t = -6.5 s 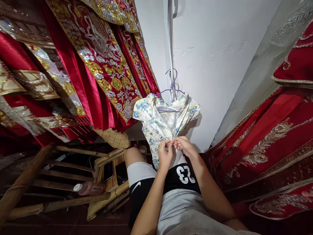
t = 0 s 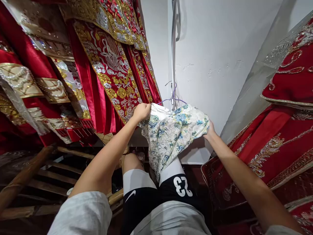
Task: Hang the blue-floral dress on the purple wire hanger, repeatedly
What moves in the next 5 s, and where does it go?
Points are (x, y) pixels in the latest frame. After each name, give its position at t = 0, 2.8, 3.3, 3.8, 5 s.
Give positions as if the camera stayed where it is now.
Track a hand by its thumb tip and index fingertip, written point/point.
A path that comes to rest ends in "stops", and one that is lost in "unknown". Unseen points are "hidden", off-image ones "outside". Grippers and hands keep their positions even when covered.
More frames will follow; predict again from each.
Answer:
white dress with blue floral print: (170, 133) (159, 123) (165, 131) (157, 132) (164, 132)
purple wire hanger: (174, 101) hidden hidden (166, 103) (166, 103)
right hand: (200, 111)/(189, 115) (173, 139)/(172, 143) (175, 141)/(173, 153) (165, 144)/(166, 150) (170, 107)/(172, 111)

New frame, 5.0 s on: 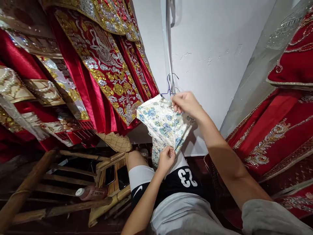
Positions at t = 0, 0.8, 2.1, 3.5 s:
white dress with blue floral print: (165, 127) (167, 128) (161, 124) (176, 154)
left hand: (174, 154)/(174, 154) (177, 158)/(177, 159) (140, 94)/(142, 97) (171, 131)/(177, 129)
right hand: (170, 101)/(172, 105) (176, 109)/(178, 111) (171, 128)/(172, 132) (174, 132)/(172, 135)

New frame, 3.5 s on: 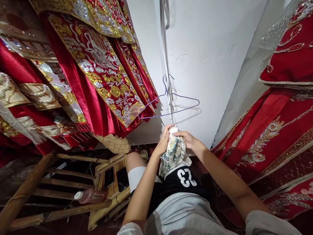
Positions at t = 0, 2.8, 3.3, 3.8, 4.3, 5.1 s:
white dress with blue floral print: (174, 154) (172, 121) (131, 163) (154, 128) (162, 130) (164, 129)
purple wire hanger: (168, 103) (163, 89) (123, 121) (163, 99) (165, 101) (168, 95)
left hand: (169, 131)/(175, 128) (144, 101)/(145, 102) (132, 99)/(145, 111) (154, 114)/(156, 113) (161, 140)/(157, 134) (165, 148)/(162, 141)
right hand: (172, 132)/(170, 135) (206, 85)/(189, 94) (163, 142)/(155, 117) (183, 119)/(187, 102) (182, 119)/(185, 101) (175, 139)/(181, 146)

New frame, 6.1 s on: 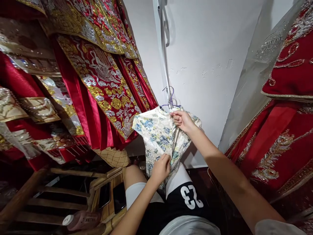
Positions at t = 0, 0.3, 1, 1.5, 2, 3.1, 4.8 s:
white dress with blue floral print: (165, 139) (169, 142) (166, 133) (172, 149) (177, 165) (170, 143) (176, 137)
left hand: (169, 162)/(171, 164) (167, 131)/(168, 124) (130, 120)/(132, 121) (154, 144)/(154, 147) (174, 144)/(173, 136) (144, 133)/(144, 137) (150, 117)/(148, 123)
right hand: (172, 113)/(172, 114) (171, 116)/(170, 121) (173, 140)/(174, 147) (177, 157)/(180, 165) (170, 142)/(173, 144) (186, 124)/(185, 126) (200, 112)/(189, 117)

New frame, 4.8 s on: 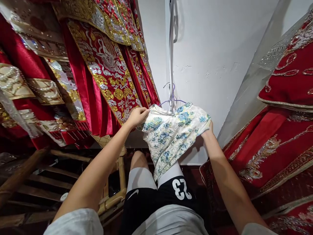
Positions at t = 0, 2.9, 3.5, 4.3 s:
white dress with blue floral print: (173, 133) (156, 138) (163, 133) (162, 131)
purple wire hanger: (173, 102) (166, 107) stops
right hand: (198, 111)/(188, 115) (171, 151)/(174, 159) (166, 155)/(164, 161) (168, 153)/(169, 153)

